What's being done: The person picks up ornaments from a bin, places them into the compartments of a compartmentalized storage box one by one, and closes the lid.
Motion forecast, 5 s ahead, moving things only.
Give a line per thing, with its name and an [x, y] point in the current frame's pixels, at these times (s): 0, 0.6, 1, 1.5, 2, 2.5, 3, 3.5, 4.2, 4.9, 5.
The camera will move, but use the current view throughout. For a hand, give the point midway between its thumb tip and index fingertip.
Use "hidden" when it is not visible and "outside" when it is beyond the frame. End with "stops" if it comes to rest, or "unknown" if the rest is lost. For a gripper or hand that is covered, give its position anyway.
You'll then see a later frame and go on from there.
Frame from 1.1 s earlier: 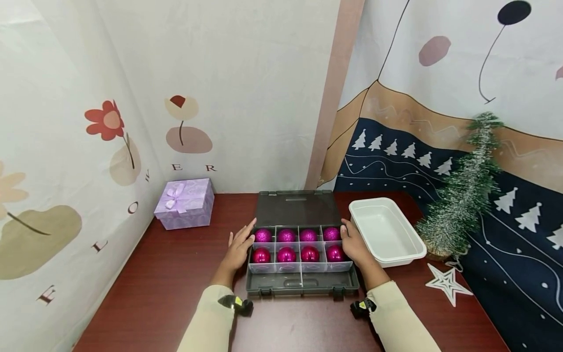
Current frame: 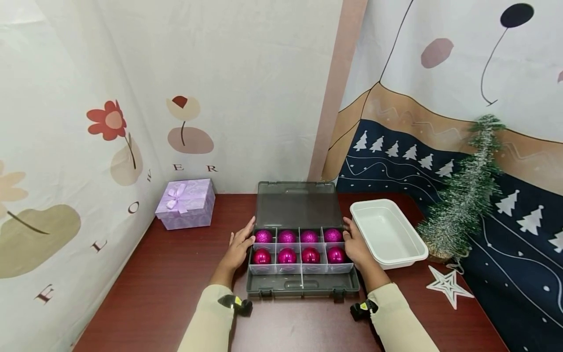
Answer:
left hand: [246, 227] [244, 225] [244, 227] [233, 225] [232, 226] [244, 230] [246, 235] [248, 245] [266, 260] [319, 277] [323, 278]
right hand: [338, 225] [338, 223] [342, 217] [346, 217] [344, 219] [340, 224] [340, 226] [336, 240] [333, 257] [338, 275] [338, 276]

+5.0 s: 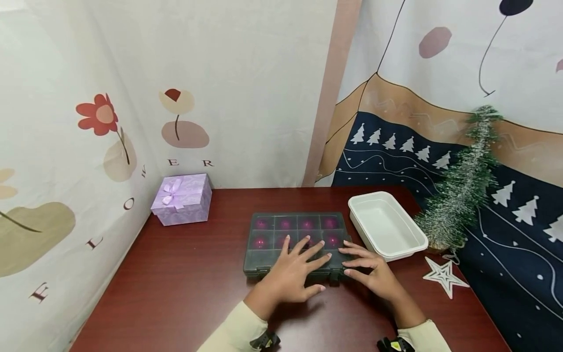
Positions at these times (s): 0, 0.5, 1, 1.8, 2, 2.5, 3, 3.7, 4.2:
left hand: [321, 272] [322, 276] [323, 276] [324, 277] [324, 277] [324, 278] [321, 271] [268, 267] [261, 273]
right hand: [337, 270] [336, 274] [330, 278] [329, 275] [330, 271] [330, 268] [331, 266] [296, 268] [286, 269]

